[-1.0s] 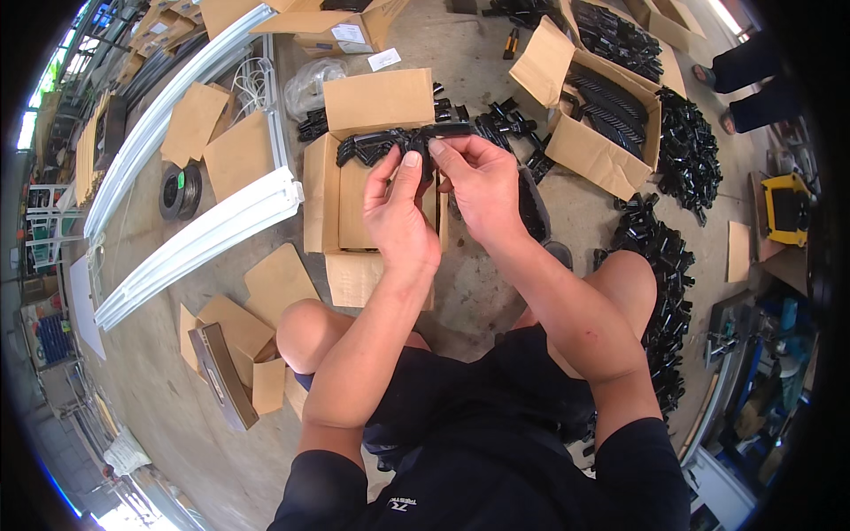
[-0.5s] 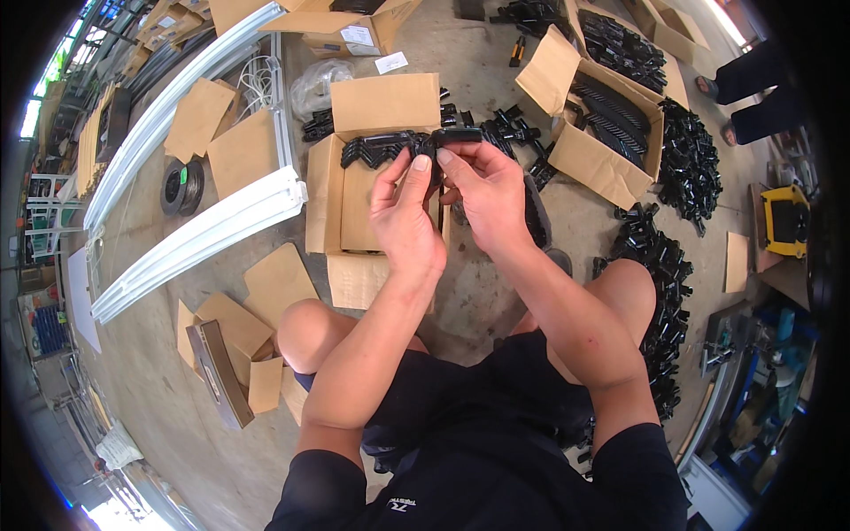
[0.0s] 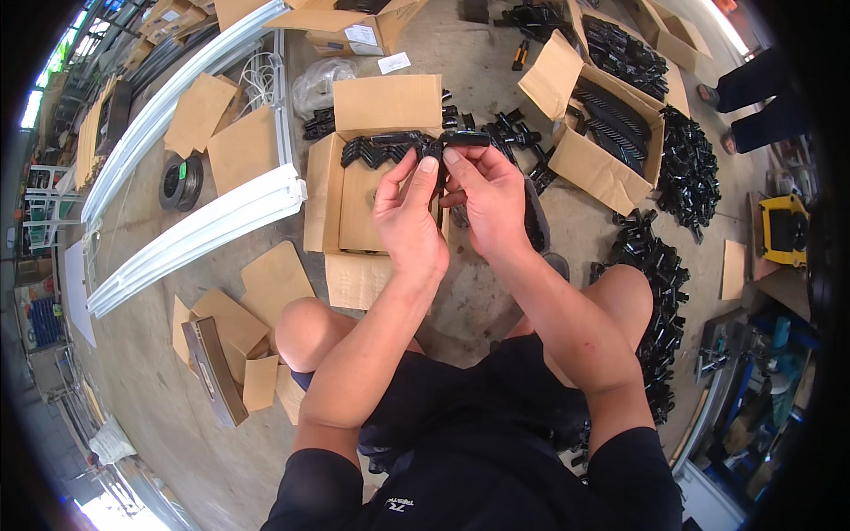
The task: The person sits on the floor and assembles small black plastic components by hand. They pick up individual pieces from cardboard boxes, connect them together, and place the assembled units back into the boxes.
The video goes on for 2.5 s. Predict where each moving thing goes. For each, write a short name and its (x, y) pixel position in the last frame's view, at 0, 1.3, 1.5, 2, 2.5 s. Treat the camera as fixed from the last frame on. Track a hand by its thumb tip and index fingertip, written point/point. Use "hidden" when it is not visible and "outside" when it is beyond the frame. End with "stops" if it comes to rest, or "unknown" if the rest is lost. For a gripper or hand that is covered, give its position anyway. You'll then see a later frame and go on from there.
black plastic hinged bracket assembly: (434, 145) (439, 144) (451, 143) (475, 151) (546, 257)
left hand: (425, 165)/(415, 152) (434, 162)/(421, 148) (442, 158)/(433, 148) (468, 177)/(464, 162) (518, 301)/(509, 263)
right hand: (451, 148)/(448, 153) (459, 149)/(457, 152) (469, 147)/(467, 154) (503, 163)/(501, 165) (556, 271)/(554, 253)

